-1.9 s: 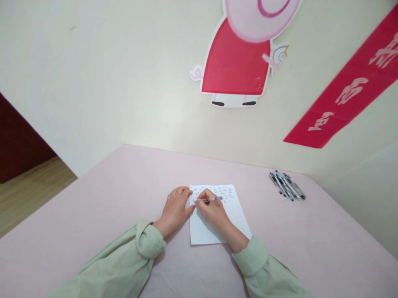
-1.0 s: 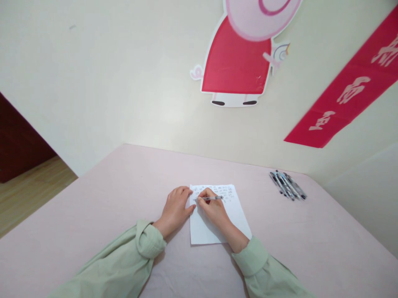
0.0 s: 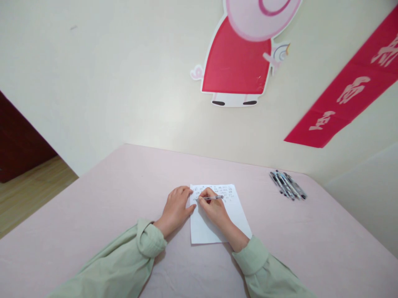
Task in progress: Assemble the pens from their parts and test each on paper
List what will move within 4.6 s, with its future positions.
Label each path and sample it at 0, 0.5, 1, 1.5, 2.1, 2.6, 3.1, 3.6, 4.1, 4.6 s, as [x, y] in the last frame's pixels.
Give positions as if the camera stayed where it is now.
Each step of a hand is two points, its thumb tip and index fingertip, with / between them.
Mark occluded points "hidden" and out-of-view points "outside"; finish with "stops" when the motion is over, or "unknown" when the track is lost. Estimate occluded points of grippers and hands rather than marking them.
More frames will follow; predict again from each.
clear pen with black end: [210, 198] [220, 193] [214, 195] stops
right hand: [201, 199]/[201, 201] [209, 191]/[210, 195] [207, 191]/[209, 196] [205, 193]/[207, 197] [205, 194]/[207, 198] [204, 195]/[206, 198] [204, 197]/[205, 198] stops

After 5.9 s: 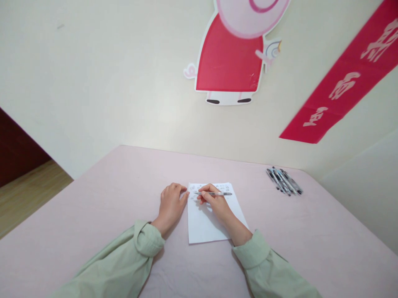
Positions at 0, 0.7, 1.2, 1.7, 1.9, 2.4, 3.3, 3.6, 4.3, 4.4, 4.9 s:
clear pen with black end: [213, 193] [213, 182] [218, 175] [214, 184] [214, 184] [212, 185] stops
white paper with scribbles: [215, 212] [213, 210] [214, 218] [201, 235] stops
left hand: [187, 192]/[187, 191] [193, 189]/[194, 191] [195, 197]/[199, 198] [195, 196]/[198, 194] [195, 194]/[196, 193] [195, 190]/[195, 196] [193, 197]/[193, 197] stops
right hand: [201, 192]/[201, 193] [200, 182]/[203, 185] [205, 180]/[206, 182] [202, 186]/[203, 188] [202, 186]/[203, 188] [202, 186]/[203, 189] [199, 189]/[199, 188] [198, 187]/[200, 191] [200, 186]/[202, 189] stops

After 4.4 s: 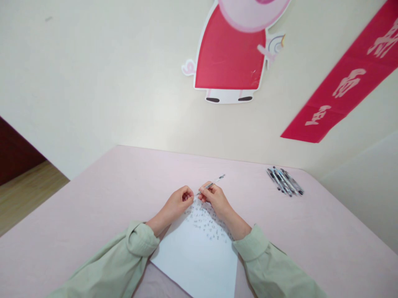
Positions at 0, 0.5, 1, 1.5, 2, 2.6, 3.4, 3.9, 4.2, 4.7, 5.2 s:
right hand: [199, 188]/[202, 192] [200, 189]/[202, 191] [199, 190]/[200, 191] [199, 189]/[200, 192] [198, 189]/[200, 192] [198, 189]/[200, 193] [199, 194]/[198, 192] [200, 195]/[198, 193] [200, 196]/[198, 193] [202, 201]/[199, 196] [201, 202]/[202, 199]

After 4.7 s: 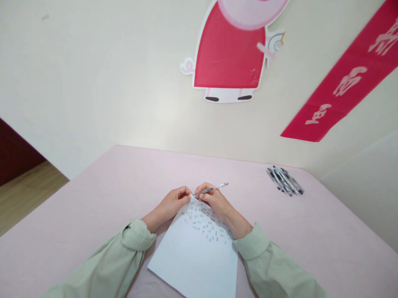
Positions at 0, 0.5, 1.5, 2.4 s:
right hand: [200, 199]/[198, 195] [200, 200]/[200, 198] [200, 197]/[202, 195] [198, 192]/[197, 190]

